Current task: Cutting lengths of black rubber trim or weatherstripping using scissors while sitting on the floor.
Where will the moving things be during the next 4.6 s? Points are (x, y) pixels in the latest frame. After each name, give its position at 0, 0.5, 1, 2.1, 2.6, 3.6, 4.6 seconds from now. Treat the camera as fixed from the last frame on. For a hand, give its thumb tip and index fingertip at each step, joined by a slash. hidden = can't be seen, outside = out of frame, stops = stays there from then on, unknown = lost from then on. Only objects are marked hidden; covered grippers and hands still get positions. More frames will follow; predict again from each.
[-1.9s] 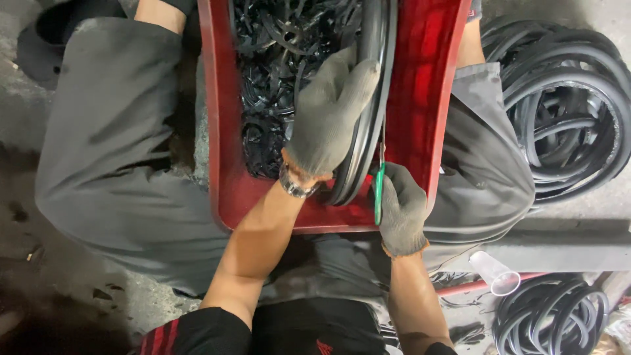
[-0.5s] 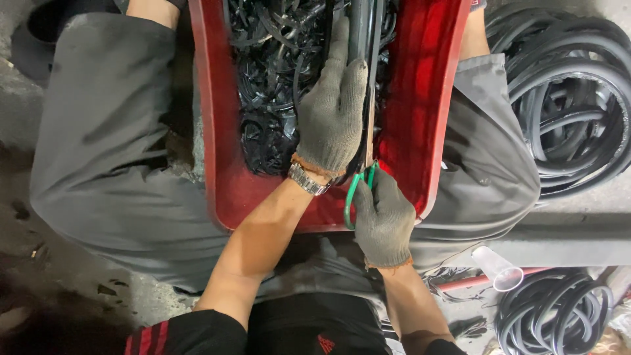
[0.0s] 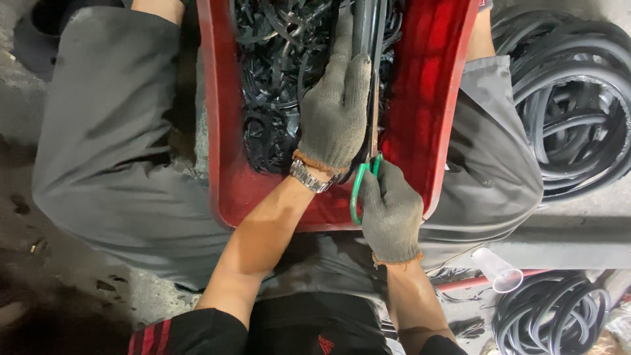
black rubber ring: (367, 54) (371, 59) (404, 69) (366, 42) (359, 39) (361, 39) (384, 43)
green-handled scissors: (372, 158) (380, 141) (416, 107) (377, 156) (359, 168) (362, 164) (402, 107)
left hand: (364, 63)/(339, 15) (366, 73)/(344, 28) (394, 90)/(381, 50) (364, 51)/(350, 15) (351, 45)/(333, 8) (351, 48)/(335, 13) (374, 61)/(361, 22)
right hand: (367, 172)/(372, 163) (379, 156)/(380, 149) (418, 120)/(405, 119) (375, 173)/(375, 159) (353, 182)/(366, 163) (354, 182)/(366, 166) (393, 122)/(396, 112)

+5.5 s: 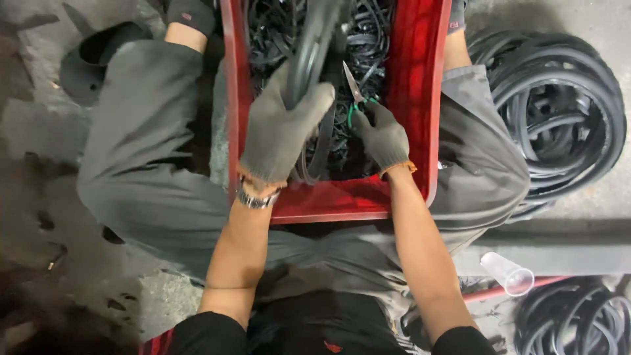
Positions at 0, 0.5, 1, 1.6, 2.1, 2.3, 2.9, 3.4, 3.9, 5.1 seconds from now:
black rubber ring: (315, 54) (345, 68) (305, 41) outside outside (344, 13) outside outside (332, 96) (303, 27)
green-handled scissors: (358, 101) (374, 92) (359, 56) (368, 36) (354, 59) (367, 65) (367, 65) (367, 65) (367, 65) (361, 70)
left hand: (327, 89)/(315, 63) (338, 154)/(322, 71) (296, 219)/(275, 113) (298, 106)/outside (303, 103)/outside (315, 108)/outside outside (328, 1)/outside (184, 27)/(248, 72) (215, 37)/(231, 16)
right hand: (355, 115)/(368, 105) (375, 47)/(396, 27) (357, 48)/(355, 45) (371, 50)/(376, 54) (360, 53)/(368, 39) (395, 26)/(376, 17) (473, 53)/(467, 35) (492, 74)/(460, 55) (534, 105)/(484, 130) (366, 85)/(374, 91)

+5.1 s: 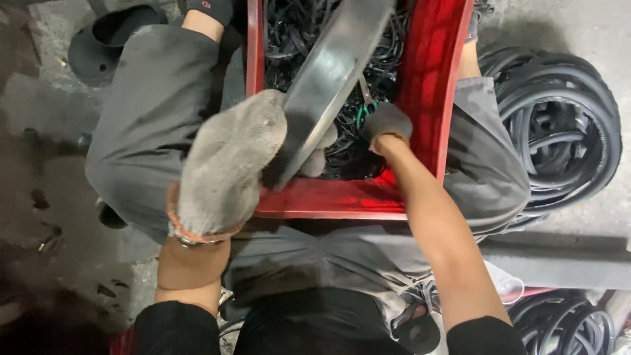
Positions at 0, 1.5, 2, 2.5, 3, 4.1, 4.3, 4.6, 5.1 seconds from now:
black rubber ring: (327, 84) (338, 93) (340, 102) (336, 99) (334, 97) (331, 100) (336, 101) (325, 101) (330, 99)
green-handled scissors: (368, 102) (385, 184) (366, 194) (360, 188) (359, 185) (356, 178) (360, 178) (351, 189) (352, 186)
left hand: (252, 96)/(262, 71) (324, 88)/(354, 85) (324, 104)/(349, 98) (319, 102)/(350, 96) (319, 103)/(348, 96) (316, 104)/(348, 97) (316, 101)/(353, 104) (301, 86)/(342, 89) (311, 91)/(347, 94)
right hand: (371, 112)/(377, 118) (379, 203)/(393, 187) (357, 214)/(380, 198) (350, 208)/(371, 191) (350, 206)/(370, 189) (351, 198)/(372, 181) (353, 200)/(375, 184) (347, 208)/(366, 193) (345, 207)/(364, 193)

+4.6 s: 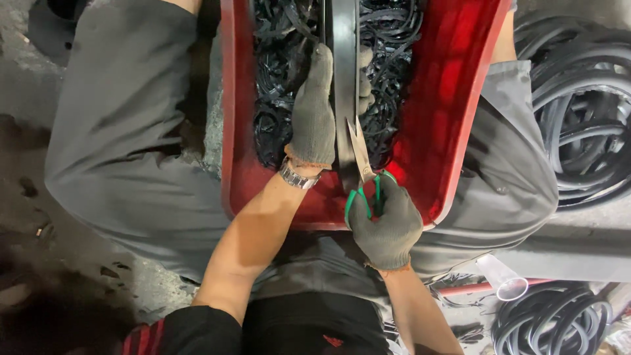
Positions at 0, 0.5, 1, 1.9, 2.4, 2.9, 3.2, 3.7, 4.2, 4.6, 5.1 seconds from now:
black rubber ring: (343, 69) (348, 67) (350, 70) (350, 70) (353, 71) (357, 68) (359, 68) (361, 70) (359, 71) (363, 71) (373, 60)
green-handled scissors: (365, 174) (365, 169) (365, 165) (367, 162) (371, 156) (377, 147) (381, 142) (386, 133) (390, 133) (390, 149) (386, 163)
left hand: (316, 50)/(364, 55) (327, 56)/(369, 62) (333, 61)/(373, 69) (334, 66)/(373, 77) (339, 71)/(368, 80) (349, 83)/(361, 71) (351, 85)/(365, 74) (352, 79)/(373, 69) (343, 77)/(347, 47) outside (356, 35)/(399, 34)
right hand: (357, 190)/(380, 176) (356, 188)/(377, 175) (354, 187)/(378, 170) (358, 182)/(378, 165) (362, 175)/(381, 160) (366, 168)/(383, 160) (372, 163)/(388, 156) (377, 155)/(395, 145) (383, 152)/(404, 142) (386, 169)/(403, 152) (375, 182)/(401, 168)

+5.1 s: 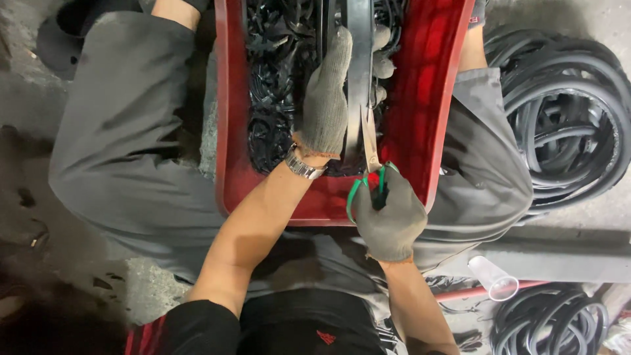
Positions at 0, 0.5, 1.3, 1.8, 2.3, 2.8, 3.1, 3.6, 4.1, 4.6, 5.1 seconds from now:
black rubber ring: (357, 64) (350, 67) (345, 74) (346, 72) (327, 76) (332, 76) (332, 78) (348, 76) (346, 78) (346, 77) (350, 80)
green-handled scissors: (372, 164) (364, 159) (360, 159) (363, 159) (358, 177) (359, 179) (353, 181) (359, 166) (360, 161) (363, 154) (368, 148)
left hand: (341, 40)/(381, 40) (332, 57)/(371, 66) (329, 63)/(366, 72) (330, 70)/(353, 61) (303, 50)/(353, 55) (310, 60)/(357, 64) (310, 60)/(359, 63) (333, 90)/(342, 69) (330, 82)/(356, 86) (332, 80)/(365, 86) (336, 84)/(363, 102)
right hand: (362, 182)/(386, 167) (352, 175)/(375, 162) (349, 176)/(370, 161) (354, 176)/(374, 159) (353, 194)/(370, 179) (348, 197)/(370, 180) (343, 199)/(366, 183) (347, 186)/(372, 167) (347, 178)/(372, 160) (351, 175)/(372, 159) (357, 168)/(377, 152)

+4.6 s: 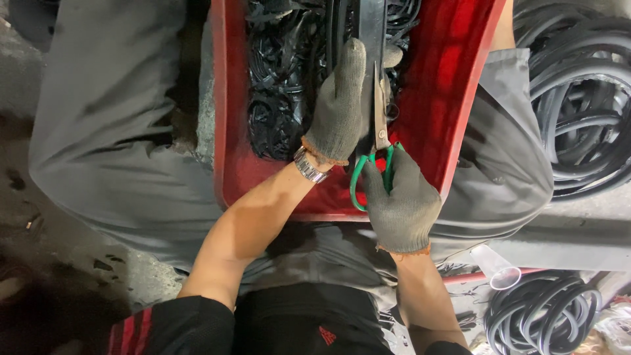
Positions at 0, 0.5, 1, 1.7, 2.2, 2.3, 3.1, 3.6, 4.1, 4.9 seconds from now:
black rubber ring: (369, 54) (372, 58) (375, 58) (362, 61) (381, 52) (377, 53) (383, 55) (383, 56) stops
green-handled scissors: (381, 142) (387, 136) (393, 134) (382, 170) (385, 169) (383, 165) (386, 157) (389, 150) (391, 146) (397, 139)
left hand: (354, 57)/(388, 65) (358, 62)/(383, 84) (365, 77)/(374, 73) (337, 2)/(389, 16) (357, 14)/(412, 27) (356, 25)/(411, 31) (366, 37)/(403, 57) (367, 48)/(397, 65) (368, 56)/(383, 60) (372, 66)/(390, 74)
right hand: (367, 163)/(390, 147) (374, 157)/(397, 140) (382, 156)/(403, 142) (374, 187)/(390, 179) (373, 188)/(398, 170) (372, 181)/(399, 165) (372, 174)/(399, 158) (375, 169)/(402, 153) (379, 167)/(400, 153) (387, 159)/(406, 146)

